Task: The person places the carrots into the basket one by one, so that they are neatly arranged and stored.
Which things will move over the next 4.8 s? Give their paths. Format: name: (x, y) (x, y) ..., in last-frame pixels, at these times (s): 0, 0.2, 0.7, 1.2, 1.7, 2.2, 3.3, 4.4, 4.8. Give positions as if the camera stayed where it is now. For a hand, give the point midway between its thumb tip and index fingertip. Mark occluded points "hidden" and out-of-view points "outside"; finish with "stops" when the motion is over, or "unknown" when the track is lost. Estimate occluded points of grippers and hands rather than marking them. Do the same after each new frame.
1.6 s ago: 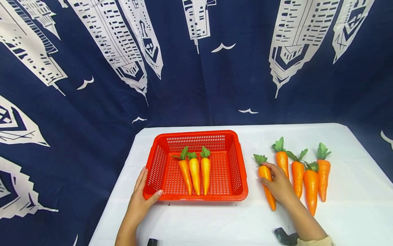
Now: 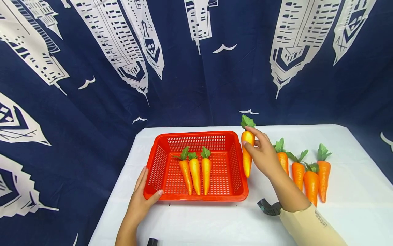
yellow-orange toy carrot: (247, 148) (239, 146) (222, 140) (207, 144) (202, 154) (201, 162) (203, 173) stops
right hand: (248, 134) (240, 132) (222, 127) (209, 133) (203, 144) (202, 154) (202, 155) (224, 127) (238, 124)

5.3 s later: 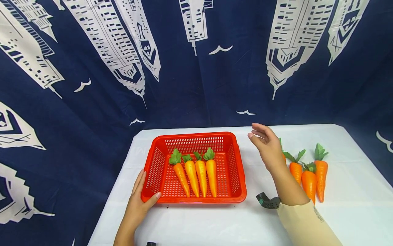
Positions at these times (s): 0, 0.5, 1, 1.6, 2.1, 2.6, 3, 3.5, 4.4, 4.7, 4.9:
orange toy carrot: (284, 159) (284, 159) (284, 159) (281, 163) (277, 164) (274, 167) (274, 164) (268, 158) (252, 145) (244, 143) (237, 142)
right hand: (255, 129) (270, 137) (280, 144) (282, 150) (275, 155) (276, 159) (277, 155) (272, 148) (257, 134) (247, 132) (241, 132)

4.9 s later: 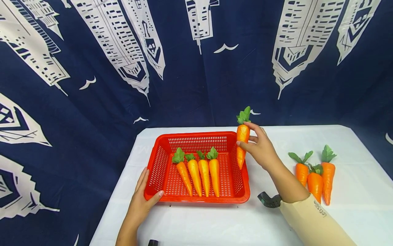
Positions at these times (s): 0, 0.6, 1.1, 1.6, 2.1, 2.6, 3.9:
orange toy carrot: (242, 142) (221, 143) (205, 148) (200, 159) (201, 172) stops
right hand: (245, 132) (222, 132) (206, 136) (201, 149) (202, 163) (204, 163) (233, 130)

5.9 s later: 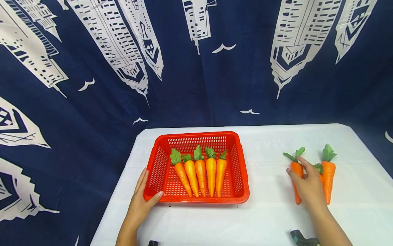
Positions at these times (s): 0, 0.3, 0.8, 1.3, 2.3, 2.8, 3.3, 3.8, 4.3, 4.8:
orange toy carrot: (297, 178) (296, 176) (292, 177) (287, 172) (253, 148) (228, 141) (206, 142) (197, 156) (196, 168) (196, 174)
right hand: (299, 162) (294, 163) (294, 168) (289, 159) (256, 134) (229, 128) (208, 131) (197, 145) (196, 158) (196, 166)

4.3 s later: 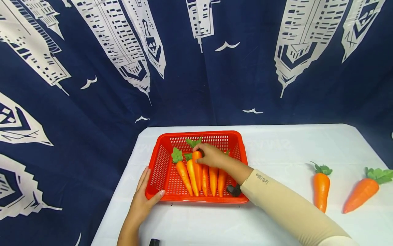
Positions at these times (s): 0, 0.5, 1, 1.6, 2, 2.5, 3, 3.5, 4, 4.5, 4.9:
orange toy carrot: (363, 193) (363, 193) (363, 193) (363, 193) (363, 193) (363, 193) (363, 193) (363, 193) (362, 192) (361, 192) (359, 186)
right hand: (198, 157) (198, 165) (202, 147) (230, 134) (259, 134) (297, 140) (339, 155) (376, 169) unknown

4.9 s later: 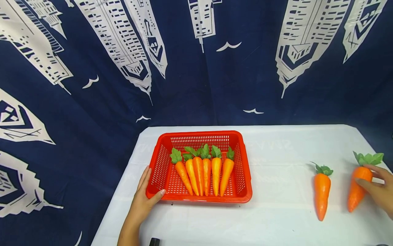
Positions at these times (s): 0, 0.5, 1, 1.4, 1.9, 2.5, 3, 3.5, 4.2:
orange toy carrot: (359, 185) (337, 170) (298, 154) (273, 144) (249, 137) (225, 133) (211, 144) (208, 157) (209, 170)
right hand: (369, 172) (342, 156) (300, 139) (276, 130) (252, 123) (229, 121) (214, 134) (208, 147) (211, 160)

